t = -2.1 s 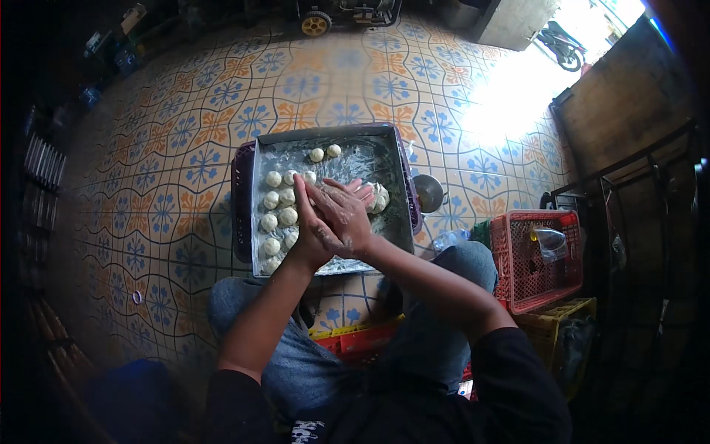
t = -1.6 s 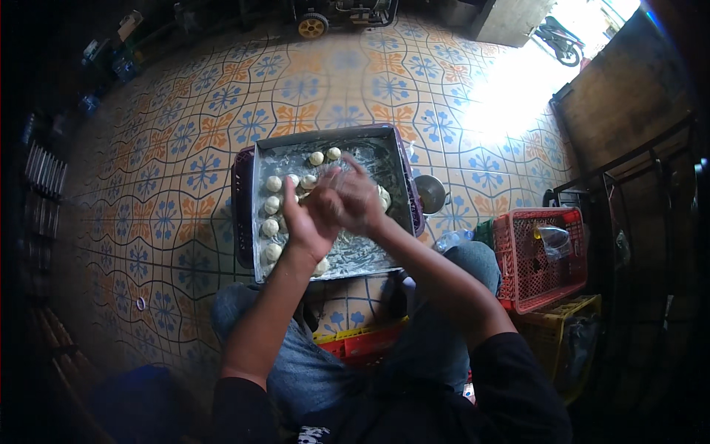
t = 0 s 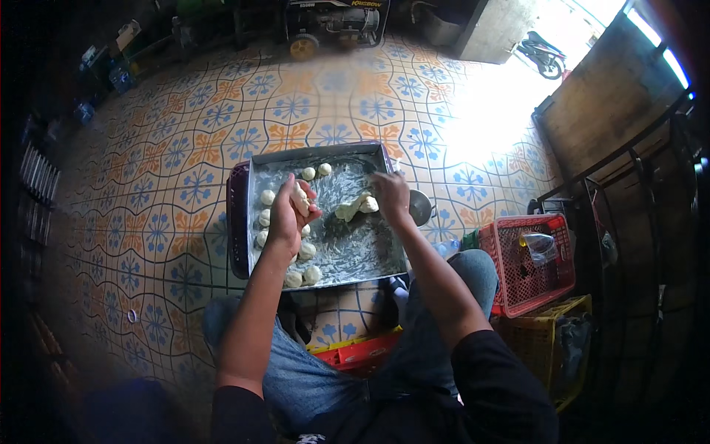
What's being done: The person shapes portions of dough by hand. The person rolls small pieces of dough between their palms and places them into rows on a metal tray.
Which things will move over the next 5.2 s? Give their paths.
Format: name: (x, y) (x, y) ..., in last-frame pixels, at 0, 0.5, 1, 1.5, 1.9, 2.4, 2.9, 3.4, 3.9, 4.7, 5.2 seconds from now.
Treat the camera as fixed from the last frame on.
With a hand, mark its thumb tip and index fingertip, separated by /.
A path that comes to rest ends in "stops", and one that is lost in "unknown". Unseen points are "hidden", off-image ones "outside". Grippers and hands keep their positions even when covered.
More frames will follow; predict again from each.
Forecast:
small dough piece: (300, 200) (324, 215) (321, 205) hidden hidden hidden hidden hidden (328, 193) hidden hidden
left hand: (286, 176)/(305, 186) (318, 185)/(333, 195) (294, 187)/(330, 180) (268, 195)/(325, 180) (289, 168)/(345, 181) (292, 176)/(339, 178) (308, 174)/(346, 184) (290, 178)/(326, 172) (284, 175)/(336, 176) (391, 311)/(385, 283) (390, 294)/(384, 280)
right hand: (376, 182)/(371, 178) (332, 219)/(334, 147) (315, 196)/(317, 162) (290, 235)/(289, 216) (314, 210)/(306, 190) (302, 203)/(301, 192) (314, 177)/(315, 186) (301, 199)/(292, 186) (315, 195)/(309, 176) (348, 168)/(346, 160) (346, 174)/(342, 167)

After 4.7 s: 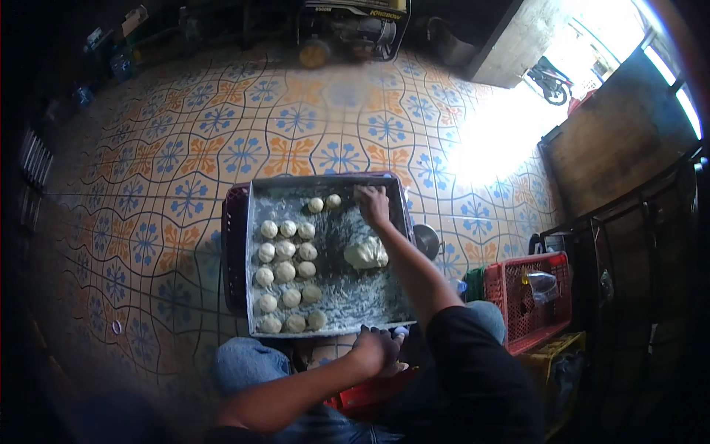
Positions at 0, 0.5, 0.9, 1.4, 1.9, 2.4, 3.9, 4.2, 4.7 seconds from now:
small dough piece: hidden hidden hidden (349, 251) hidden hidden (331, 251) (336, 255) hidden
left hand: (401, 366)/(395, 335) (401, 351)/(394, 333) (385, 311)/(370, 295) (336, 232)/(357, 228) (301, 222)/(362, 226) (302, 227)/(361, 227) (299, 223)/(359, 216) (291, 238)/(350, 231) (286, 234)/(353, 223)
right hand: (354, 201)/(352, 191) (351, 207)/(347, 199) (348, 199)/(350, 202) (351, 225)/(349, 203) (322, 262)/(317, 243) (317, 276)/(309, 234) (334, 221)/(332, 223) (320, 238)/(314, 225) (316, 268)/(305, 234)

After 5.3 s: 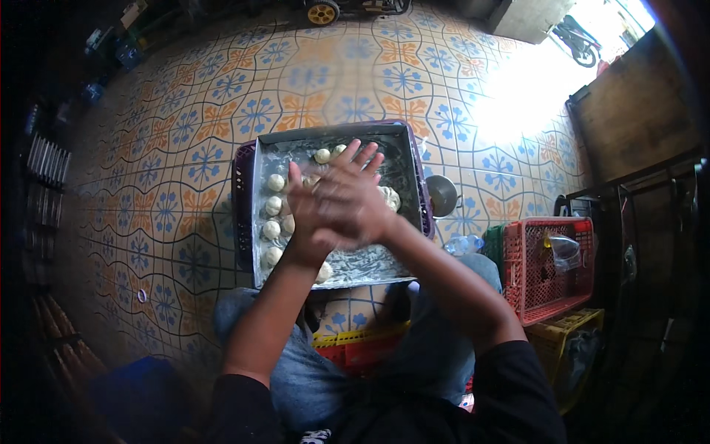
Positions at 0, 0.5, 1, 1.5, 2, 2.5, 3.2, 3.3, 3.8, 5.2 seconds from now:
small dough piece: hidden (308, 186) hidden hidden hidden (330, 162) (354, 195) hidden hidden hidden
left hand: (289, 159)/(364, 146) (286, 151)/(318, 138) (387, 200)/(402, 162) (330, 167)/(361, 158) (337, 166)/(379, 157) (298, 145)/(331, 135) (306, 152)/(329, 157) (326, 167)/(349, 175) (362, 159)/(365, 135) (431, 305)/(432, 306)
right hand: (317, 241)/(301, 201) (370, 140)/(348, 132) (363, 169)/(330, 158) (334, 169)/(324, 152) (320, 218)/(309, 203) (366, 156)/(375, 122) (349, 171)/(343, 184) (340, 178)/(331, 166) (368, 169)/(345, 165) (298, 166)/(295, 155)

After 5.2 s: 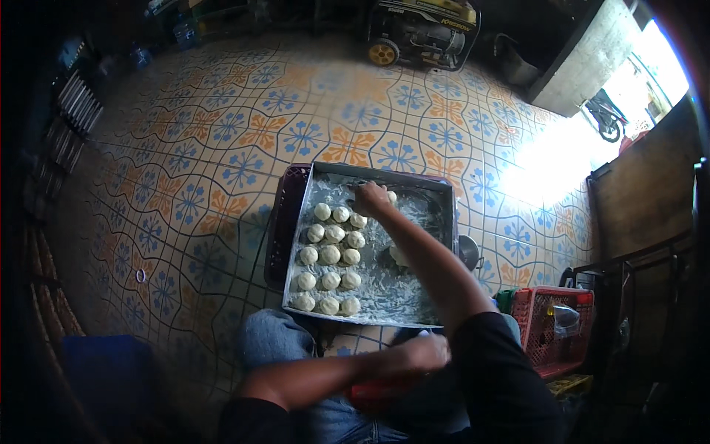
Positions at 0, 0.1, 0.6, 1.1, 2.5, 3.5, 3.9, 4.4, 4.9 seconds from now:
left hand: (447, 353)/(446, 354) (436, 364)/(435, 363) (405, 378)/(404, 370) (411, 372)/(411, 366) (413, 373)/(414, 369) (417, 360)/(411, 359) (389, 241)/(389, 244) (397, 238)/(402, 246) (396, 231)/(419, 227)
right hand: (346, 201)/(344, 188) (346, 198)/(346, 183) (345, 195)/(344, 192) (336, 202)/(335, 193) (346, 187)/(343, 185) (351, 184)/(347, 180) (390, 199)/(383, 194) (408, 254)/(414, 241) (403, 235)/(396, 211)

